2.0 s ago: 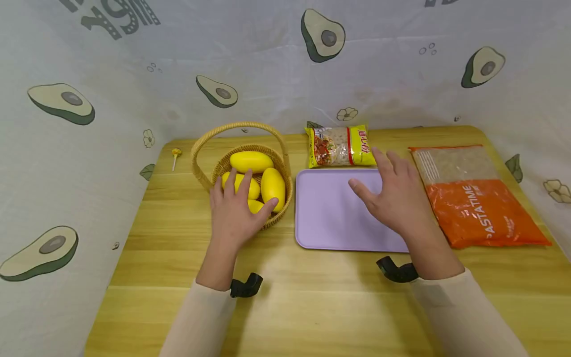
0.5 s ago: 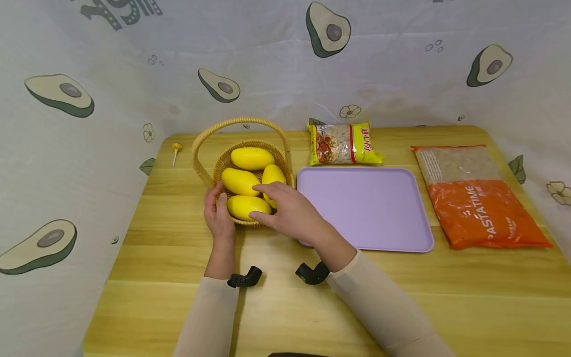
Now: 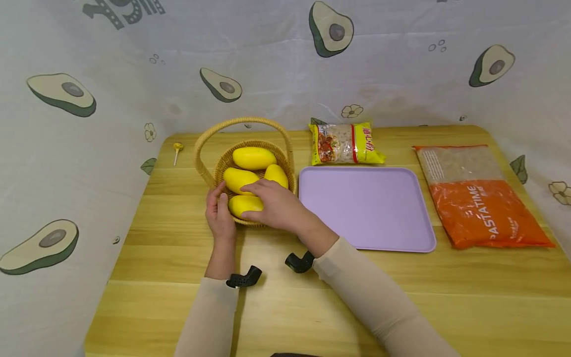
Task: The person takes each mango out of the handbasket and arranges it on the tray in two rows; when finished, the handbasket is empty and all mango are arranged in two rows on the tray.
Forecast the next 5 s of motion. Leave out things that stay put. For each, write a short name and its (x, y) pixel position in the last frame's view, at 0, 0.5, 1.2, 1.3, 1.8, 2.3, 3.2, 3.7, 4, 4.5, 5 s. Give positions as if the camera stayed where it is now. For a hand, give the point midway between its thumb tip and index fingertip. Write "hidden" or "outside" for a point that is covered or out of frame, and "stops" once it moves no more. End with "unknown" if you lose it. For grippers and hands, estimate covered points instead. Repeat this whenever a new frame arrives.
yellow mango: (248, 206) (248, 206) (249, 206) (250, 205) (250, 205) (249, 205) (261, 192) (305, 175) (322, 175) (332, 183) (317, 174)
right hand: (251, 204) (250, 205) (253, 206) (254, 206) (255, 208) (255, 208) (270, 191) (323, 161) (343, 155) (345, 167) (324, 157)

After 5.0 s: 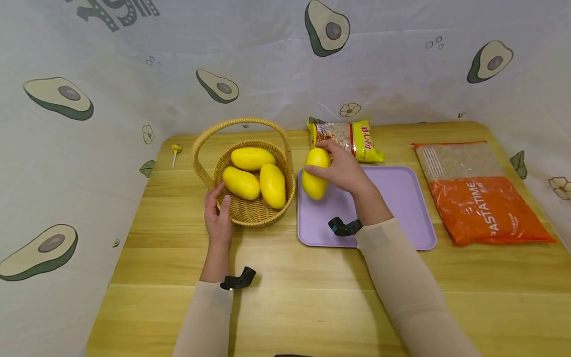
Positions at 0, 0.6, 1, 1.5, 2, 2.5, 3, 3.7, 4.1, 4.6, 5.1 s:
right hand: (323, 156) (314, 158) (312, 160) (313, 162) (314, 161) (315, 159) (319, 159) (272, 200) (253, 190) (244, 185) (244, 184)

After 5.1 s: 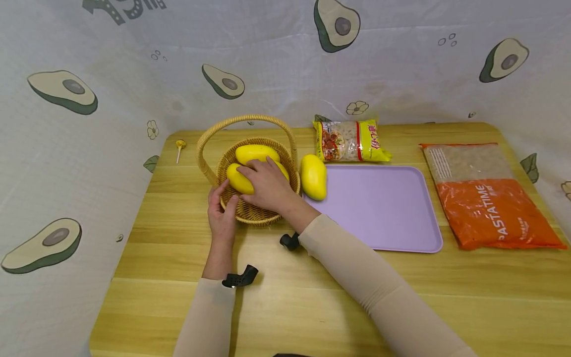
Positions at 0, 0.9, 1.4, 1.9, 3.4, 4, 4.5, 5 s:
yellow mango: (244, 179) (243, 180) (243, 176) (250, 165) (370, 173) (370, 175) (374, 176) (375, 176)
right hand: (249, 182) (252, 184) (251, 178) (262, 164) (391, 140) (395, 153) stops

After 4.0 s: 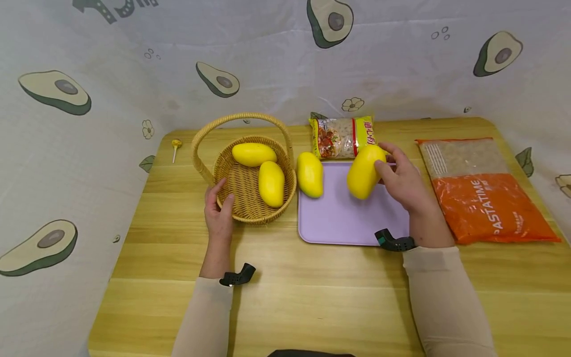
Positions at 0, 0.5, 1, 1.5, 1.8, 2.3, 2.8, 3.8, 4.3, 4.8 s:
yellow mango: (271, 184) (271, 184) (271, 184) (271, 184) (271, 184) (271, 184) (271, 184) (271, 184) (271, 184) (259, 187)
right hand: (390, 149) (391, 152) (393, 152) (394, 153) (395, 153) (399, 151) (391, 146) (265, 191) (259, 188) (260, 189)

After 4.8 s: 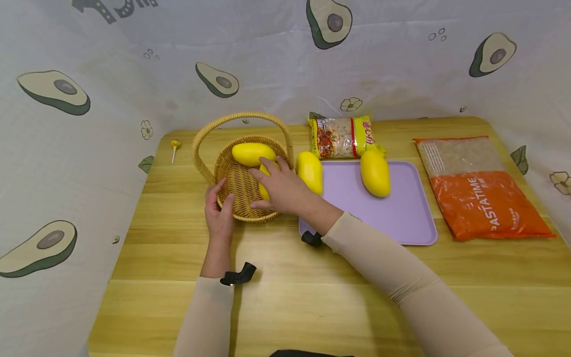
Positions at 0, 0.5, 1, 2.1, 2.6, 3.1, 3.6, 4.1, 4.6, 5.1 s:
yellow mango: (266, 182) (265, 183) (265, 182) (255, 171) (262, 187) (294, 198) (318, 182) (337, 172) (331, 205) (310, 214)
right hand: (260, 188) (262, 189) (266, 188) (257, 172) (272, 175) (306, 181) (330, 176) (345, 170) (341, 201) (315, 217)

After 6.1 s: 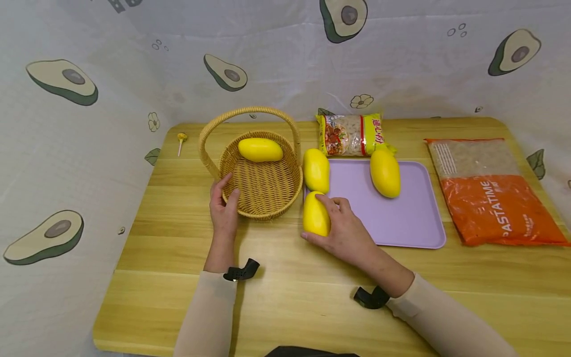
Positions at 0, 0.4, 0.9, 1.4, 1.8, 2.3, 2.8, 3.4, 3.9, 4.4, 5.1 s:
yellow mango: (260, 150) (260, 150) (260, 150) (260, 150) (260, 150) (260, 150) (260, 150) (253, 152) (250, 167) stops
right hand: (320, 216) (322, 216) (323, 216) (325, 214) (298, 235) (258, 200) (254, 156) (257, 149) (252, 157) (250, 163) (251, 167)

